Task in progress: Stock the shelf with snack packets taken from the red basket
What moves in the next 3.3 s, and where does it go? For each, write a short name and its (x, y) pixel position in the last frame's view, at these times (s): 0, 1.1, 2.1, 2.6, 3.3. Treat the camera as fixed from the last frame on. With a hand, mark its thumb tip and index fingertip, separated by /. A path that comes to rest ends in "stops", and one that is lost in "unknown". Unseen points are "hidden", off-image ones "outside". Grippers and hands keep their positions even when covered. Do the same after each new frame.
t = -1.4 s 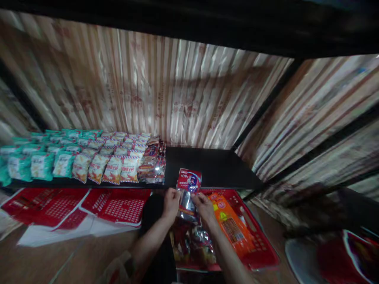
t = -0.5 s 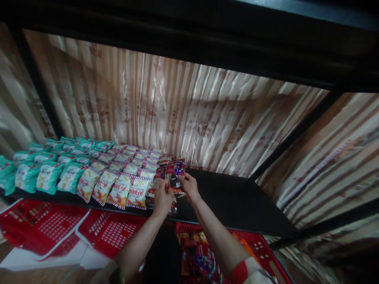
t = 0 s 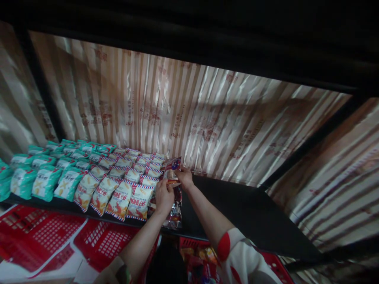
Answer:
left hand: (168, 186)/(168, 180) (170, 185)/(168, 177) (169, 185)/(168, 177) (173, 186)/(172, 177) (176, 188)/(179, 181)
right hand: (176, 171)/(174, 170) (176, 167)/(175, 165) (173, 167)/(172, 165) (181, 170)/(178, 167) (181, 178)/(178, 175)

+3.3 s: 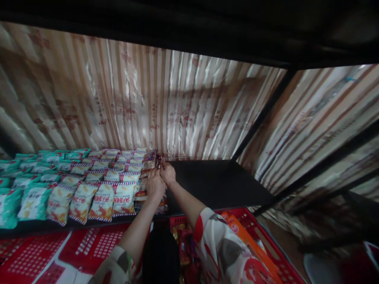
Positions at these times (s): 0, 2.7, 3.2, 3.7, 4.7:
red and silver snack packet: hidden (201, 263) (209, 261) (213, 254) (177, 202)
right hand: (163, 166)/(160, 164) (214, 247)/(207, 243) (216, 236)/(212, 234) (227, 228)/(217, 233) (181, 196)/(181, 198)

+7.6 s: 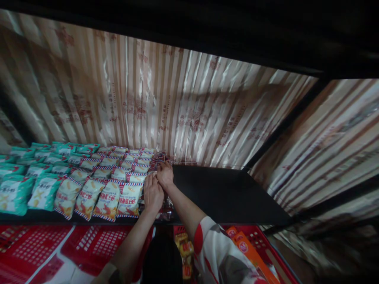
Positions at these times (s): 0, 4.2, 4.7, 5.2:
red and silver snack packet: hidden outside (211, 270) (214, 257)
left hand: (156, 184)/(156, 175) outside (196, 276)/(196, 271) (206, 283)/(200, 275)
right hand: (160, 167)/(158, 164) outside/(231, 275) (239, 282)/(233, 277) (231, 267)/(228, 267)

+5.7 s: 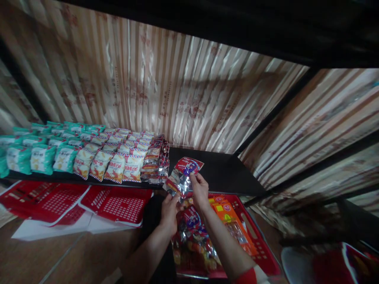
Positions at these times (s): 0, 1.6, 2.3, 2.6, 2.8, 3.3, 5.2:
red and silver snack packet: (183, 177) (152, 147) (153, 147) (153, 146) (153, 147) (154, 146) hidden
left hand: (181, 193)/(179, 194) (155, 159)/(158, 159) (154, 157)/(156, 157) stops

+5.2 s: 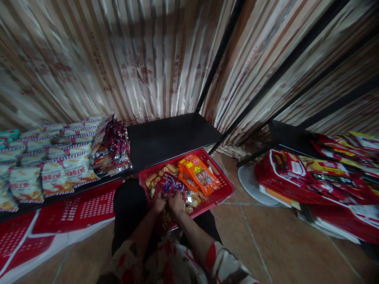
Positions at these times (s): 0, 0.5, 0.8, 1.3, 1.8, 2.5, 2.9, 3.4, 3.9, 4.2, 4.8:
red and silver snack packet: (168, 189) (167, 191) (167, 191) (167, 191) (169, 189) (159, 175) (145, 163) (124, 142) (108, 132) (106, 130) (101, 127)

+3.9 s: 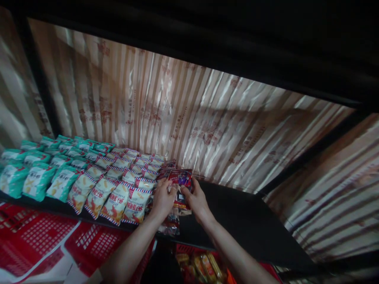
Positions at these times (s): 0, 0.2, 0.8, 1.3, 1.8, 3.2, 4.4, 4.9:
red and silver snack packet: (181, 189) (178, 185) (171, 176) (171, 177) (168, 178) (169, 167) stops
left hand: (173, 187)/(174, 183) (170, 184)/(171, 179) (167, 181)/(165, 177) (168, 181)/(168, 179) (165, 183)/(166, 181) (172, 169)/(172, 172) stops
right hand: (184, 186)/(187, 175) (179, 181)/(183, 170) (173, 171)/(177, 165) (175, 174)/(175, 168) (171, 174)/(169, 171) (173, 164)/(173, 165) stops

